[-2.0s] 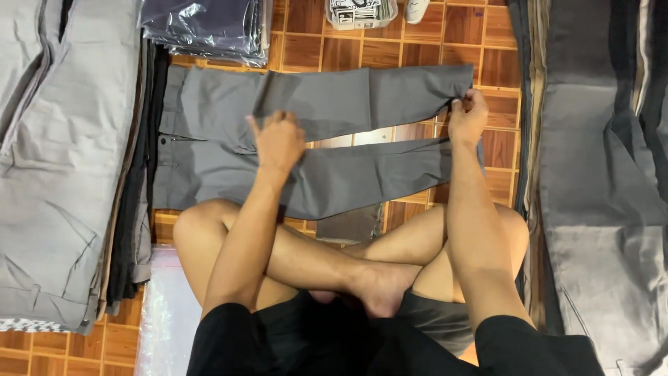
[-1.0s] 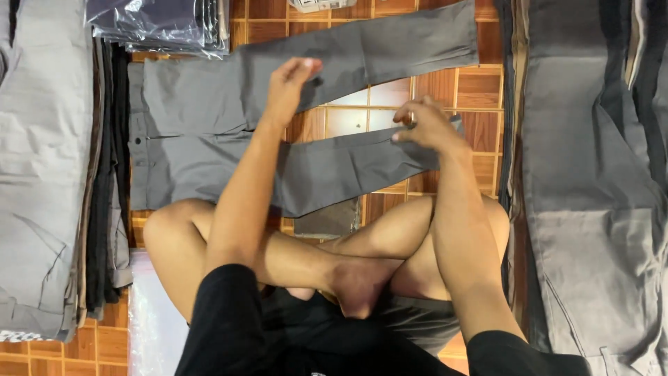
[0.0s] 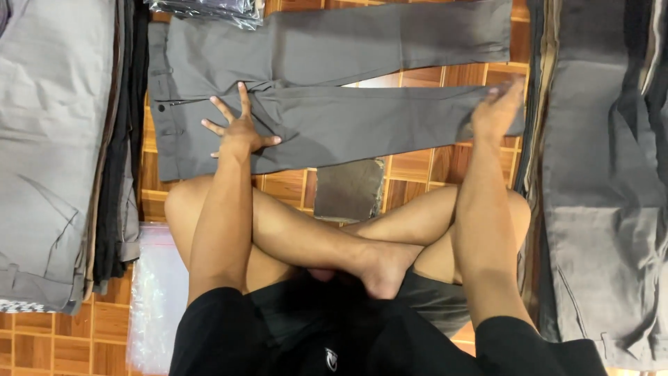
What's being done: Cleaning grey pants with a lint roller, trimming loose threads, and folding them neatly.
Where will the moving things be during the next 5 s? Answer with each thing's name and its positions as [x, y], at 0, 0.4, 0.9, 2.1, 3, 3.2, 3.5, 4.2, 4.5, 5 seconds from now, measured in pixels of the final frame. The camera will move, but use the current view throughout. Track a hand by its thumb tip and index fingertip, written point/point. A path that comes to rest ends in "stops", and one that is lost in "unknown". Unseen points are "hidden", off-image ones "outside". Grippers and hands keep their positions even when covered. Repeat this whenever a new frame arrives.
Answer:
grey pants: [308, 96] [316, 104] [311, 105] [319, 106] [322, 103] [319, 104] [316, 107] [312, 110] [307, 112] [308, 104]
left hand: [278, 140]/[238, 85] [260, 115]/[255, 109] [271, 128]/[268, 123] [358, 191]/[369, 190] [383, 137]/[363, 101] [345, 138]/[320, 103] [325, 125]/[317, 113] [356, 118]/[357, 108] [373, 140]/[360, 115] [367, 128]/[360, 98]
right hand: [492, 90]/[511, 76] [439, 107]/[435, 104] [425, 112]/[421, 107] [438, 106]/[433, 106] [435, 116]/[445, 104] [453, 110]/[471, 98] [460, 101]/[479, 95] [458, 107]/[467, 107] [479, 89]/[486, 85] [468, 99]/[472, 99]

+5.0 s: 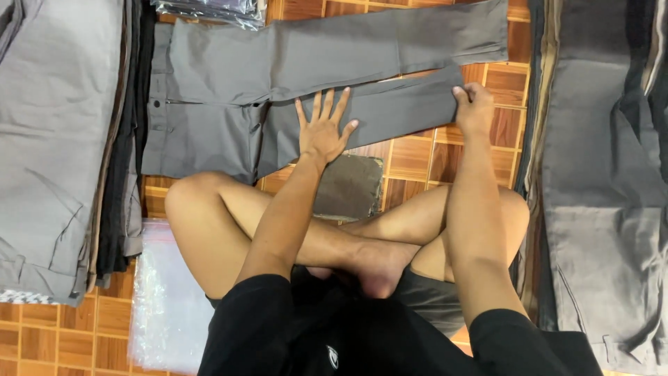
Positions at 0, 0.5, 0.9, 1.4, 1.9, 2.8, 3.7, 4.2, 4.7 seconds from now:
white lint roller: hidden hidden outside outside [427, 21] [453, 105] [390, 122] [356, 128] [392, 101]
left hand: [354, 121]/[346, 92] [357, 128]/[349, 93] [361, 136]/[349, 94] [359, 136]/[345, 92] [354, 122]/[344, 85] [353, 146]/[338, 98] [352, 151]/[334, 96] [357, 150]/[327, 93] [356, 151]/[325, 97]
right hand: [455, 90]/[458, 90] [376, 111]/[383, 82] [432, 92]/[455, 73] outside [441, 81]/[445, 85] [446, 154]/[457, 140] [403, 167]/[408, 152] [375, 166]/[377, 158] [397, 152]/[403, 137]

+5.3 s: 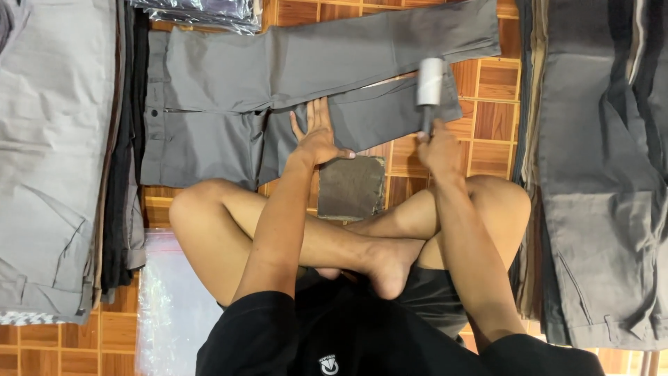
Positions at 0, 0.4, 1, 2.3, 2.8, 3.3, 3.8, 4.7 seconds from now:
grey pants: [294, 107] [294, 107] [294, 107] [368, 106] [355, 103] [339, 99] stops
white lint roller: [429, 91] [418, 101] [430, 121] [573, 66] [472, 83] [471, 82] [350, 147] [366, 159]
left hand: [354, 153]/[322, 98] [354, 154]/[323, 100] [356, 156]/[324, 101] [465, 100]/[455, 86] [358, 44]/[355, 46] [317, 164]/[302, 109] [320, 172]/[305, 109] [320, 174]/[305, 112]
right hand: [423, 136]/[432, 131] [421, 145]/[426, 141] [432, 166]/[439, 150] [525, 96]/[527, 93] [468, 118]/[478, 106] [462, 116]/[474, 107] [374, 166]/[368, 168] [387, 174]/[385, 176]

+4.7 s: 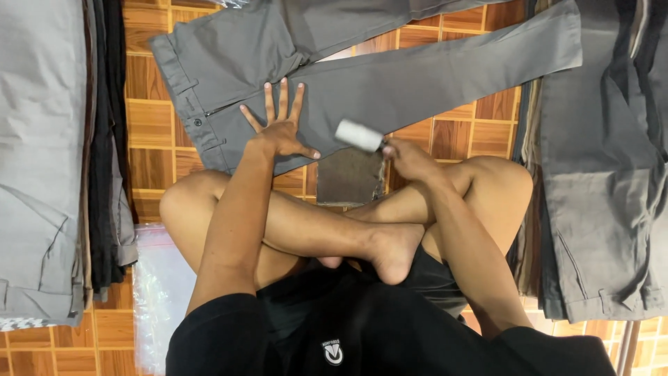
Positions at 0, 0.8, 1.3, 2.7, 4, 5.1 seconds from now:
white lint roller: [365, 138] [443, 88] [346, 97] [415, 87] [405, 111] [375, 91]
right hand: [388, 154]/[385, 155] [450, 114]/[451, 116] [368, 121]/[370, 120] [421, 122]/[425, 122] [424, 144]/[420, 137] [391, 127]/[392, 123]

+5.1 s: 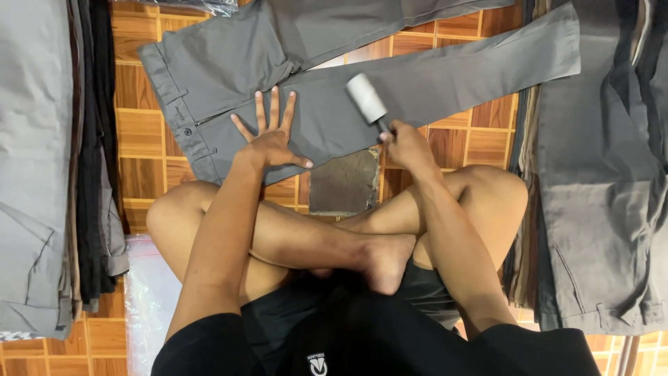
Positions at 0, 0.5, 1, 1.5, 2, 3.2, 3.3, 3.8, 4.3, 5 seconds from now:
grey pants: [326, 81] [326, 81] [326, 81] [326, 81] [326, 81] [408, 102] [401, 102] [417, 92] [411, 85] [413, 56]
white lint roller: [369, 104] [412, 74] [445, 56] [527, 42] [547, 69] outside outside [658, 122] [394, 88] [289, 87]
left hand: [309, 165]/[290, 96] [308, 164]/[290, 93] [309, 159]/[287, 89] [419, 63]/[411, 47] [431, 64]/[432, 32] [463, 74]/[474, 56] [398, 76]/[397, 68] [285, 113]/[273, 68] [266, 142]/[261, 144] [249, 129]/[248, 128]
right hand: [385, 139]/[387, 136] [416, 114]/[421, 108] [429, 84]/[427, 90] [495, 69]/[485, 71] [506, 87]/[513, 85] [633, 109]/[652, 127] [604, 95]/[623, 77] [638, 111]/[659, 122] [390, 121]/[396, 121] [307, 96]/[315, 98]

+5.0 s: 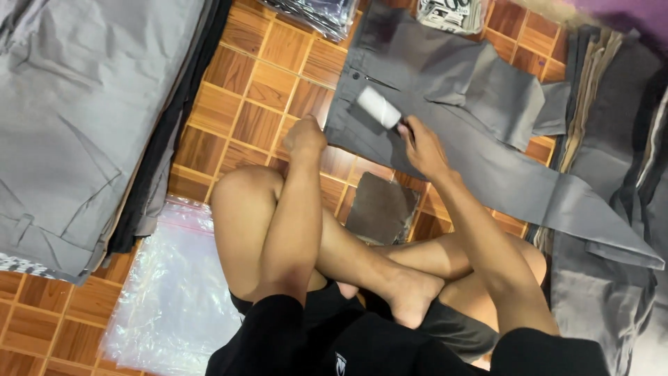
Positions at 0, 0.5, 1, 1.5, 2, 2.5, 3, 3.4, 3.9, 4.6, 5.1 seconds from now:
grey pants: [459, 120] [457, 110] [462, 116] [461, 127] [456, 127] [460, 125] [449, 114] [442, 110] [448, 111] [423, 137] [409, 143]
white lint roller: [384, 112] [348, 147] [389, 129] [426, 120] [453, 124] [431, 132] [370, 169] [353, 107] [380, 79] [448, 120] [571, 126]
left hand: [316, 135]/[313, 134] [320, 83]/[326, 85] [345, 108]/[332, 101] [337, 109]/[328, 99] [337, 105]/[332, 100] [338, 105]/[333, 101] [317, 66]/[317, 77] [286, 65]/[315, 74] [292, 59]/[319, 77] [314, 125]/[298, 120] [422, 123]/[423, 115]
right hand: [400, 125]/[401, 128] [374, 153]/[371, 154] [410, 142]/[409, 143] [446, 134]/[444, 136] [468, 143]/[468, 142] [446, 151]/[446, 152] [402, 176]/[395, 170] [376, 125]/[371, 122] [397, 103]/[397, 98] [447, 147]/[447, 155] [537, 143]/[528, 141]

